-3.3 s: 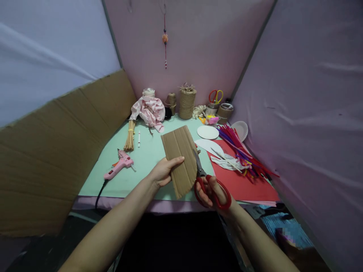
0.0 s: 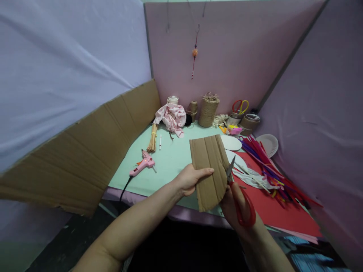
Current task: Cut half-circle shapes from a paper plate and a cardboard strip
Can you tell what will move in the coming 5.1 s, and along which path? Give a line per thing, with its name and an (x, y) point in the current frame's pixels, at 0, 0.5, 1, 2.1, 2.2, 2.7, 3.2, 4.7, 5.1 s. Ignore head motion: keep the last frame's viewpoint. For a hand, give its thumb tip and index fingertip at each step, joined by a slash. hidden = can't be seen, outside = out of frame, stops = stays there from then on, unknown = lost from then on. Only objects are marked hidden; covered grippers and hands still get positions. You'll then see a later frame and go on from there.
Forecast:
red-handled scissors: (235, 189) (230, 187) (226, 184) (226, 188) (226, 187) (229, 190) (231, 190) (248, 176) (252, 178)
brown cardboard half-circle piece: (209, 172) (205, 166) (205, 169) (201, 171) (202, 172) (205, 171) (208, 170) (217, 178) (230, 153)
left hand: (216, 170)/(216, 165) (212, 166)/(210, 162) (210, 168)/(211, 167) (210, 173)/(209, 168) (210, 174)/(209, 168) (213, 175)/(212, 169) (214, 173)/(214, 169) (207, 167)/(216, 168) (216, 174)/(217, 168)

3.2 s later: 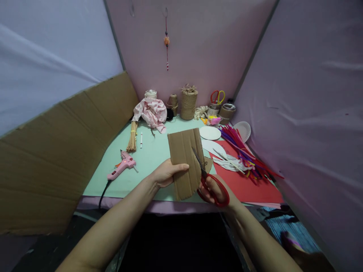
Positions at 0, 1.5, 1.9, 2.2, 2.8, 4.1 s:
red-handled scissors: (206, 179) (222, 163) (226, 165) (206, 172) (203, 193) (202, 194)
brown cardboard half-circle piece: (185, 163) (195, 170) (205, 144) (190, 151) (188, 143) (197, 150)
left hand: (190, 166)/(192, 161) (185, 160)/(194, 160) (192, 166)/(192, 160) (186, 173)/(185, 173) (178, 166)/(176, 167) (184, 175)/(184, 173)
right hand: (205, 175)/(205, 194) (211, 171)/(215, 167) (211, 164)/(214, 163) (192, 170)/(196, 169) (193, 197)/(198, 200) (192, 203)/(204, 199)

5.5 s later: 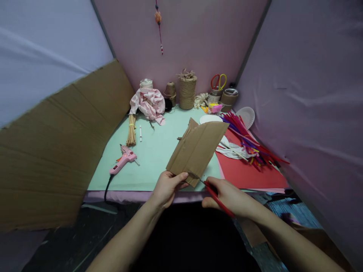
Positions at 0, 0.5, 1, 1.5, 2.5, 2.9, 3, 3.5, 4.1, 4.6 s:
red-handled scissors: (209, 190) (212, 190) (214, 195) (215, 198) (212, 197) (214, 198) (215, 199) (216, 199) (211, 195) (201, 181)
brown cardboard half-circle piece: (200, 148) (201, 149) (199, 153) (204, 157) (200, 155) (197, 154) (198, 154) (197, 154) (196, 151) (181, 148)
curved cardboard offcut: hidden hidden (177, 166) (181, 168) (182, 175) (180, 177) (180, 177) (183, 181) (186, 178) (180, 168)
left hand: (190, 173)/(189, 170) (193, 176)/(191, 171) (187, 177)/(185, 174) (194, 184)/(192, 181) (192, 182)/(190, 185) (194, 183)/(195, 184) (194, 183)/(196, 183) (187, 175)/(184, 176) (191, 175)/(188, 176) (183, 163)/(182, 163)
right hand: (198, 203)/(207, 193) (200, 197)/(216, 197) (203, 200)/(216, 201) (204, 212)/(207, 199) (201, 213)/(195, 190) (198, 210)/(194, 193) (199, 209)/(197, 196) (198, 210)/(195, 191) (193, 204)/(198, 193) (185, 186)/(194, 182)

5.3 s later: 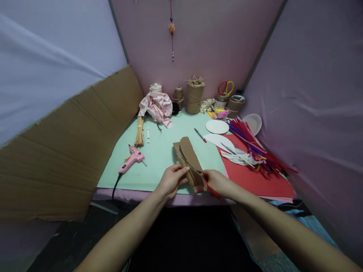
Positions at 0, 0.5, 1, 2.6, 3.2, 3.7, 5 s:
red-handled scissors: (205, 181) (215, 179) (210, 167) (212, 131) (202, 162) (223, 150) (206, 177)
brown cardboard half-circle piece: (190, 154) (179, 157) (162, 158) (184, 132) (183, 147) (185, 156) (181, 164)
curved cardboard offcut: (186, 169) (170, 174) (159, 167) hidden hidden hidden hidden
left hand: (191, 168)/(189, 169) (170, 167)/(171, 164) (161, 159)/(165, 155) unknown
right hand: (193, 191)/(200, 185) (205, 186)/(216, 185) (199, 170)/(208, 173) (197, 140)/(206, 138) (190, 161)/(196, 162) (208, 153)/(216, 152) (201, 187)/(205, 181)

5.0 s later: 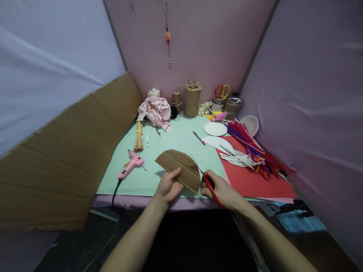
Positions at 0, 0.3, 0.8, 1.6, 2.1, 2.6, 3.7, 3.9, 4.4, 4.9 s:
red-handled scissors: (206, 180) (206, 182) (209, 187) (202, 197) (204, 198) (208, 201) (209, 196) (209, 195) (210, 196) (212, 197)
brown cardboard half-circle piece: (180, 168) (181, 171) (179, 168) (178, 179) (180, 181) (182, 182) (184, 181) (183, 181) (185, 182) (186, 183)
left hand: (181, 168)/(183, 159) (182, 170)/(185, 163) (180, 167)/(182, 162) (179, 177)/(181, 169) (182, 180)/(184, 170) (183, 181)/(186, 171) (185, 180)/(188, 171) (185, 180)/(188, 169) (186, 183)/(190, 173) (187, 184)/(191, 178)
right hand: (202, 190)/(205, 184) (200, 192)/(207, 186) (214, 183)/(203, 199) (199, 202)/(195, 203) (201, 200)/(199, 208) (200, 202)/(202, 208) (198, 197)/(207, 202) (198, 197)/(208, 203) (200, 201)/(209, 201) (201, 199)/(209, 205)

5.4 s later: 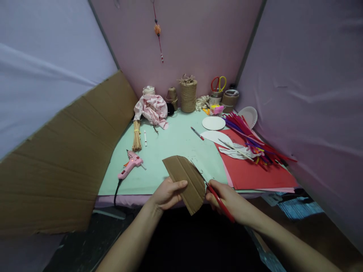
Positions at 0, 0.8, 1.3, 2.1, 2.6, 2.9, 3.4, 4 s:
red-handled scissors: (212, 190) (207, 190) (204, 194) (206, 191) (206, 194) (206, 194) (207, 194) (209, 200)
brown cardboard half-circle piece: (187, 181) (184, 184) (181, 191) (182, 189) (182, 192) (182, 193) (183, 195) (183, 199)
left hand: (188, 183)/(193, 176) (184, 175)/(188, 172) (182, 182)/(187, 180) (183, 181)/(186, 178) (183, 186)/(188, 181) (184, 187)/(190, 182) (186, 188)/(191, 183) (188, 176)/(189, 176)
right hand: (202, 195)/(210, 197) (208, 186)/(201, 202) (201, 190)/(195, 204) (205, 184)/(199, 201) (203, 194)/(201, 205) (202, 194)/(201, 205) (200, 194)/(205, 205) (198, 198)/(204, 209)

